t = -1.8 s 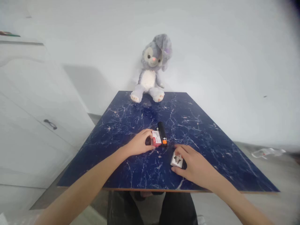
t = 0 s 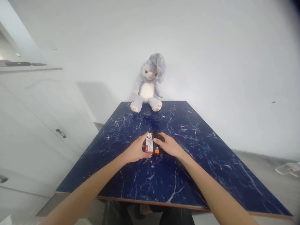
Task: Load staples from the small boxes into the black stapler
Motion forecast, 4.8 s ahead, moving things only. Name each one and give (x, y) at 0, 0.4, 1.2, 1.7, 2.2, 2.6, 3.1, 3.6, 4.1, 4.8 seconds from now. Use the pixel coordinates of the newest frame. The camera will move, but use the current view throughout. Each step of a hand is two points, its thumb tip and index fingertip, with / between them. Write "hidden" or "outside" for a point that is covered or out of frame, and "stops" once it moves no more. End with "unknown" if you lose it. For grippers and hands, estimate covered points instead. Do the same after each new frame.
black stapler with orange tip: (156, 143) (158, 143) (202, 127) (203, 130) (203, 130) (203, 130) (203, 130) (199, 125) (160, 127) (133, 126)
small white box with black picture: (150, 136) (151, 136) (197, 125) (191, 125) (191, 125) (191, 125) (191, 125) (191, 125) (154, 124) (128, 122)
red and white staple box: (149, 146) (152, 146) (199, 130) (196, 130) (196, 130) (196, 130) (196, 130) (193, 130) (155, 130) (126, 127)
left hand: (151, 157)/(149, 132) (153, 155)/(154, 133) (201, 141)/(194, 117) (155, 127)/(155, 122) (155, 133)/(156, 124) (159, 139)/(162, 132) (155, 136)/(158, 133) (120, 124)/(123, 126) (128, 129)/(129, 130) (131, 132)/(128, 125)
right hand: (156, 139)/(155, 136) (157, 138)/(158, 136) (201, 124)/(200, 125) (178, 133)/(176, 132) (165, 135)/(165, 133) (165, 138)/(164, 126) (174, 132)/(173, 133) (194, 125)/(198, 129) (158, 125)/(163, 130) (138, 128)/(136, 119)

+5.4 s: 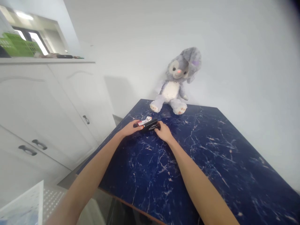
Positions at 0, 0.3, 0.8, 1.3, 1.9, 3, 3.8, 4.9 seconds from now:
red and white staple box: (142, 122) (142, 122) (142, 121) (142, 121) (142, 121) (138, 119) (137, 118) (147, 129)
left hand: (142, 127)/(141, 120) (142, 127)/(141, 120) (143, 129)/(142, 126) (144, 130)/(143, 127) (143, 129)/(142, 127) (137, 124)/(138, 119) (137, 123)/(137, 117) (144, 129)/(146, 125)
right hand: (156, 129)/(155, 124) (156, 129)/(156, 127) (157, 130)/(158, 129) (161, 130)/(159, 128) (166, 130)/(163, 127) (163, 128)/(161, 127) unknown

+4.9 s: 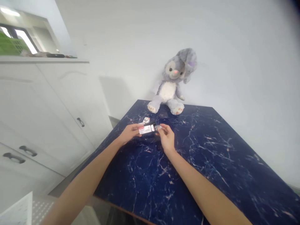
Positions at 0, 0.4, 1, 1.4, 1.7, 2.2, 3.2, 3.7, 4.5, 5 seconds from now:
black stapler with orange tip: (150, 134) (150, 134) (150, 134) (150, 134) (147, 127) (147, 127) (147, 129) stops
red and white staple box: (146, 129) (147, 129) (136, 120) (141, 122) (141, 122) (141, 122) (141, 123) (141, 123) (142, 125) (139, 121)
left hand: (143, 130)/(144, 126) (143, 130)/(144, 126) (134, 121)/(133, 118) (137, 124)/(137, 122) (142, 132)/(141, 126) (146, 136)/(143, 131) (139, 130)/(141, 122) (140, 129)/(140, 123) (139, 127)/(139, 122) (135, 122)/(133, 120)
right hand: (159, 126)/(160, 124) (158, 129)/(155, 127) (165, 122)/(166, 120) (160, 121)/(161, 121) (159, 123)/(159, 124) (159, 125)/(157, 121) (158, 127)/(158, 123) (158, 125)/(158, 126) stops

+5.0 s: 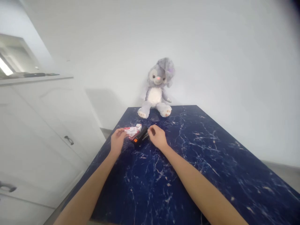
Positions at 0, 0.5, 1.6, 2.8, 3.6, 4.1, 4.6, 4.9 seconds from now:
red and white staple box: (131, 131) (137, 133) (132, 130) (135, 132) (136, 130) (129, 130) (125, 139) (123, 140)
left hand: (126, 132)/(125, 131) (132, 133)/(132, 131) (129, 131)/(129, 130) (129, 131)/(129, 132) (132, 132)/(129, 130) (128, 132)/(126, 131) (130, 143)/(131, 134) (137, 147)/(138, 135)
right hand: (150, 130)/(149, 131) (144, 133)/(143, 133) (144, 133)/(140, 129) (146, 132)/(143, 129) (145, 134)/(143, 126) (147, 132)/(147, 124) (154, 134)/(153, 126) (153, 135)/(150, 128)

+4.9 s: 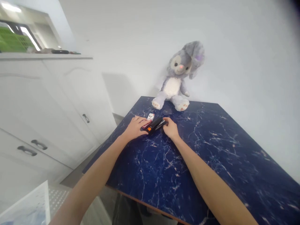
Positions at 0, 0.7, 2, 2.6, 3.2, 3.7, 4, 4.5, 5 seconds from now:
black stapler with orange tip: (155, 125) (154, 125) (156, 124) (161, 123) (166, 121) (161, 123) (161, 123) (159, 124) (158, 124)
red and white staple box: (136, 125) (132, 127) (142, 122) (146, 120) (160, 125) (160, 131) (157, 130) (158, 134) (150, 134)
red and white staple box: (147, 123) (147, 123) (146, 123) (151, 121) (155, 121) (152, 124) (149, 123) (149, 125) (147, 124)
left hand: (149, 134)/(151, 123) (152, 135)/(157, 127) (144, 124)/(143, 117) (145, 121)/(143, 115) (153, 128)/(157, 122) (151, 127)/(153, 121) (151, 131)/(151, 123) (152, 131)/(150, 126) (146, 127)/(148, 124)
right hand: (165, 126)/(163, 118) (162, 126)/(160, 119) (163, 124)/(162, 118) (161, 121)/(167, 114) (169, 123)/(171, 114) (165, 123)/(165, 114) (166, 123)/(166, 114) (163, 125)/(163, 114) (162, 125)/(163, 115)

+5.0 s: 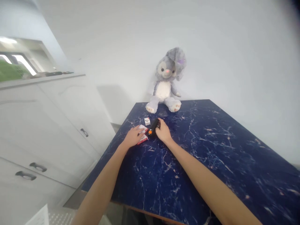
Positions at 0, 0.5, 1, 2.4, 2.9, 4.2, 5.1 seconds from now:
black stapler with orange tip: (153, 129) (150, 128) (150, 130) (156, 129) (157, 128) (172, 146) (176, 145)
small white box with black picture: (147, 121) (147, 121) (147, 121) (163, 129) (164, 134) (187, 166) (187, 166)
red and white staple box: (142, 140) (140, 147) stops
red and white staple box: (143, 129) (139, 131) (139, 133) (144, 130) hidden (156, 157) (151, 144)
left hand: (143, 133)/(145, 129) (141, 134)/(139, 126) (141, 135)/(137, 128) (146, 131)/(144, 126) (161, 137)/(156, 121) (167, 148)/(169, 138) (154, 146)/(155, 133)
right hand: (158, 128)/(158, 119) (153, 131)/(154, 119) (156, 120)/(154, 116) (162, 130)/(163, 124) (168, 141)/(165, 129) (185, 154)/(185, 153) (186, 148)/(191, 152)

